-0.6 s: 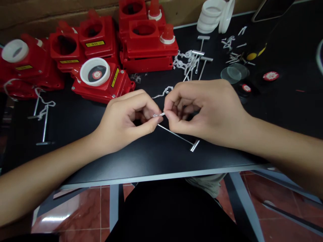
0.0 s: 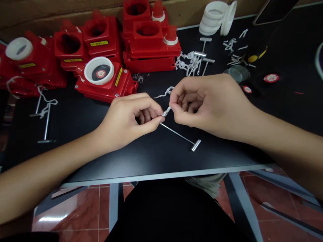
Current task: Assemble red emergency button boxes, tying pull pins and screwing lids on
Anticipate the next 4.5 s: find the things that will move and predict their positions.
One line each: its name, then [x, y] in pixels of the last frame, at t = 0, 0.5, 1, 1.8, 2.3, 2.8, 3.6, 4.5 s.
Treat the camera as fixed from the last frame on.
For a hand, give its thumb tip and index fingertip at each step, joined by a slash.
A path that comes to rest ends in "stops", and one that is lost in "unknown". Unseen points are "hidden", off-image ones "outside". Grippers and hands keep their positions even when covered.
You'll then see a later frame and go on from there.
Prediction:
metal T-shaped pull pin: [179, 135] [179, 135] [179, 135] [179, 135] [179, 135] [179, 135] [179, 135] [171, 134]
white knotted pull string: [167, 112] [165, 112] [165, 114] [163, 111] [165, 113] [161, 116] [162, 119] [150, 122]
left hand: [164, 122]/[163, 121] [159, 120]/[153, 123] [159, 127]/[157, 124] [164, 119]/[158, 112] [159, 120]/[158, 119] [148, 122]/[150, 124] [148, 124]/[148, 127] [133, 117]/[133, 124]
right hand: [173, 114]/[176, 113] [175, 112]/[176, 113] [172, 115]/[175, 116] [169, 115]/[173, 114] [171, 116]/[173, 115] [173, 119]/[175, 119] [176, 120]/[177, 121] [181, 138]/[186, 142]

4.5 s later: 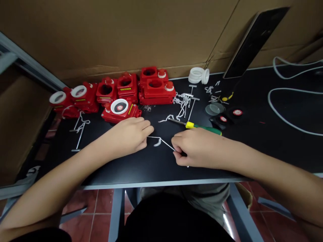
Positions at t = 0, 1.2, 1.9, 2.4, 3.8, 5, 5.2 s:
assembled red button box with white ring: [121, 112] [111, 127] [102, 136] [91, 126] [94, 94] stops
metal T-shaped pull pin: [173, 149] [167, 153] [155, 162] [132, 156] [75, 152] stops
white knotted pull string: [156, 138] [140, 141] [125, 155] [106, 149] [94, 113] hidden hidden
red box lid with round opening: [105, 90] [105, 90] hidden hidden [122, 87] stops
red box base with black switch: [105, 103] [105, 103] hidden hidden [123, 104] stops
red box with yellow label, no ring: [127, 87] [123, 88] hidden hidden [141, 88] stops
left hand: [144, 135]/[144, 139] [117, 130]/[101, 114] [90, 136]/[111, 122] [81, 126]/[99, 120] [114, 131]/[106, 137] [119, 105]/[122, 92] [121, 107]/[118, 95]
right hand: [181, 153]/[184, 156] [132, 111]/[124, 108] unknown

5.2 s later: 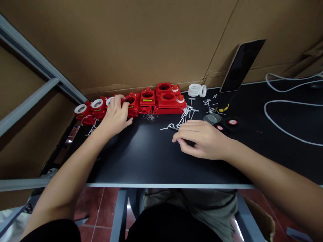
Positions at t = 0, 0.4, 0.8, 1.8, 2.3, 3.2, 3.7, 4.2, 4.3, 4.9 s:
red box lid with round opening: [131, 100] [129, 103] [132, 110] [161, 144] [160, 145] [181, 165] [163, 147] [172, 149] stops
red box base with black switch: [132, 113] [131, 114] [136, 121] [159, 148] [159, 149] [160, 134] [149, 148] [140, 132] [139, 129] [132, 128]
white threaded plastic ring: [203, 91] [203, 91] [203, 91] [204, 90] [211, 85] [186, 103] [185, 105] [184, 108] [184, 109] [174, 125]
loose white string: [169, 126] [169, 126] [169, 126] [169, 126] [169, 126] [169, 126] [167, 123] [165, 123] [164, 123] [161, 120]
left hand: [130, 116]/[128, 106] [129, 116]/[126, 113] [133, 122]/[130, 119] [161, 161]/[156, 157] [156, 161]/[158, 132] [176, 183]/[181, 147] [158, 161]/[162, 134] [170, 166]/[165, 134] [167, 169]/[163, 130] [142, 138]/[151, 136]
right hand: [178, 138]/[175, 145] [180, 134]/[177, 141] [191, 119]/[185, 125] [199, 102]/[197, 100] [210, 90]/[207, 90] [192, 109]/[187, 104] [192, 109]/[185, 105] [190, 113]/[182, 109] [190, 114]/[182, 110] [183, 129]/[179, 132]

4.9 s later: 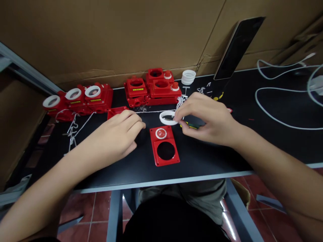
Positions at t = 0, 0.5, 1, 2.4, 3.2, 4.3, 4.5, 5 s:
white threaded plastic ring: [169, 118] [166, 148] [166, 145] stops
left hand: [132, 135]/[143, 131] [166, 168]/[167, 132] [167, 158]/[165, 136] [167, 157]/[158, 142] [165, 155]/[159, 139] [162, 150]/[161, 136] [162, 151]/[161, 136] [162, 154]/[161, 137]
right hand: [179, 122]/[175, 125] [177, 154]/[180, 158] [176, 152]/[177, 153] [172, 155]/[164, 141] [171, 151]/[163, 138] [170, 150]/[162, 136] [170, 151]/[162, 136] [170, 153]/[164, 138]

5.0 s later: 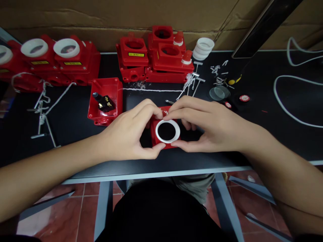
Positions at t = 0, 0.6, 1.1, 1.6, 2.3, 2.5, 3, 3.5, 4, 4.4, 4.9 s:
right hand: [171, 144]/[165, 126] [169, 143]/[166, 127] [178, 141]/[167, 127] [174, 142]/[168, 126] [169, 148]/[172, 124] [175, 145]/[166, 123] [173, 143]/[170, 126] [172, 143]/[166, 123] [168, 147]/[169, 119] [177, 117]/[173, 113] [178, 111]/[176, 110]

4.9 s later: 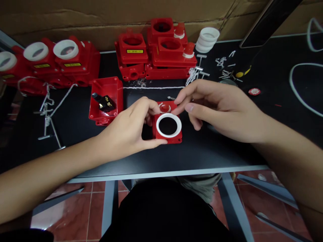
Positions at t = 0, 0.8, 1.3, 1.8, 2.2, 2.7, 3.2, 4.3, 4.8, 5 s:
red box lid with round opening: [167, 123] [167, 123] [166, 120] [165, 121] [162, 116] [163, 117] [164, 117] [163, 115] [164, 119] [166, 122]
white threaded plastic ring: [169, 125] [169, 125] [167, 122] [166, 123] [163, 118] [164, 118] [165, 119] [164, 117] [166, 120] [168, 124]
left hand: [165, 141]/[159, 117] [165, 140]/[158, 116] [163, 138]/[156, 116] [162, 138]/[153, 119] [160, 135]/[148, 115] [161, 135]/[148, 116] [162, 135]/[148, 115] [162, 133]/[146, 116] [164, 136]/[148, 118] [165, 138]/[149, 121]
right hand: [180, 109]/[177, 108] [181, 104]/[175, 104] [181, 105]/[176, 108] [181, 108]/[179, 108] [195, 89]/[200, 88] [182, 105]/[175, 100] [181, 114]/[176, 108] [171, 129]/[162, 106] [173, 133]/[159, 110] [163, 140]/[159, 109]

